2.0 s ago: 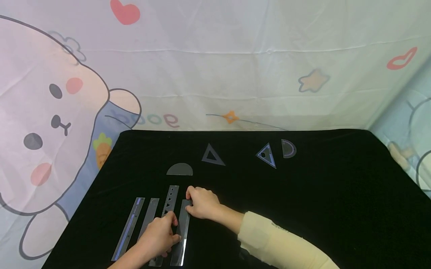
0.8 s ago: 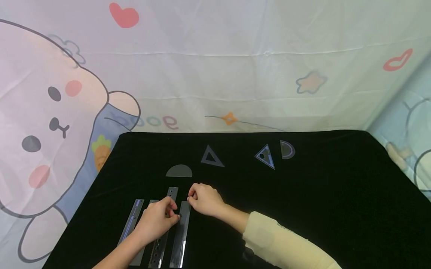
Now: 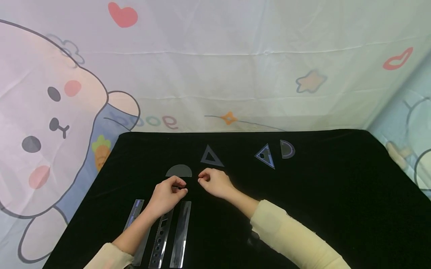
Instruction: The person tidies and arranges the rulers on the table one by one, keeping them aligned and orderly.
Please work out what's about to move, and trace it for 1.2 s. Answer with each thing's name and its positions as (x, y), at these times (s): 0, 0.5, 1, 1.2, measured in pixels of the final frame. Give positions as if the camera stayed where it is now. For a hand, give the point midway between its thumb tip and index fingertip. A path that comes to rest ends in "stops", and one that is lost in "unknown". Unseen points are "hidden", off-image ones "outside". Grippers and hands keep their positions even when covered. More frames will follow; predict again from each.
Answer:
left hand: (187, 184) (194, 168) (197, 157) (197, 153)
right hand: (199, 176) (207, 163) (216, 154) (217, 153)

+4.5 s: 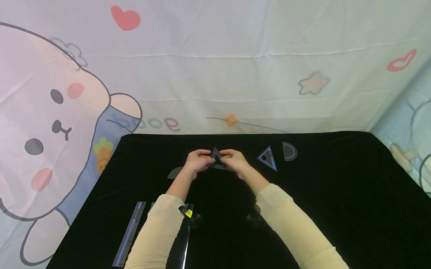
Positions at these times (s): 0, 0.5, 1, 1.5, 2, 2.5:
clear triangle ruler: (216, 160) (217, 161) (217, 163) (218, 167) (218, 174) (217, 185)
left hand: (211, 154) (213, 156) (213, 157) (213, 160) (214, 165) (215, 173)
right hand: (219, 154) (219, 156) (220, 159) (219, 162) (223, 162) (222, 172)

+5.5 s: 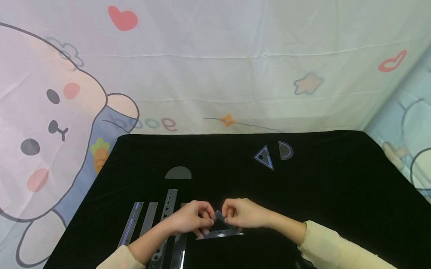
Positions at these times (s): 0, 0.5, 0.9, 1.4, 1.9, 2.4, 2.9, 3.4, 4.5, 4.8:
clear triangle ruler: (220, 226) (218, 237) (218, 244) (217, 249) (216, 253) stops
left hand: (213, 216) (211, 225) (210, 232) (209, 237) (209, 240) (208, 241) (207, 241) (208, 240) (209, 233) (211, 220)
right hand: (223, 214) (222, 224) (222, 231) (222, 236) (222, 239) (222, 242) (222, 242) (222, 241) (222, 237) (221, 227)

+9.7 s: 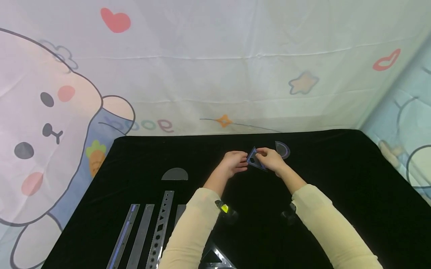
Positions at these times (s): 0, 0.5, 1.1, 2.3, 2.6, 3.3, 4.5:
blue-edged triangle ruler: (255, 159) (253, 159) (249, 160) (247, 163) (247, 165) (246, 174) (251, 178)
left hand: (243, 153) (241, 153) (241, 155) (239, 156) (240, 159) (243, 164) (243, 175)
right hand: (253, 151) (252, 151) (250, 153) (245, 155) (245, 154) (246, 164) (254, 171)

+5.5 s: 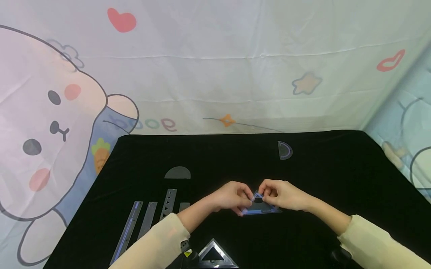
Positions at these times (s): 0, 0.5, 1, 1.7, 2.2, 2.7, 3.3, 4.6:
blue-edged triangle ruler: (259, 205) (258, 218) (263, 231) (267, 247) (267, 251) (268, 254) stops
left hand: (249, 198) (248, 210) (252, 221) (254, 235) (255, 238) (256, 240) (257, 240) (251, 231)
right hand: (257, 193) (257, 206) (261, 217) (264, 231) (265, 235) stops

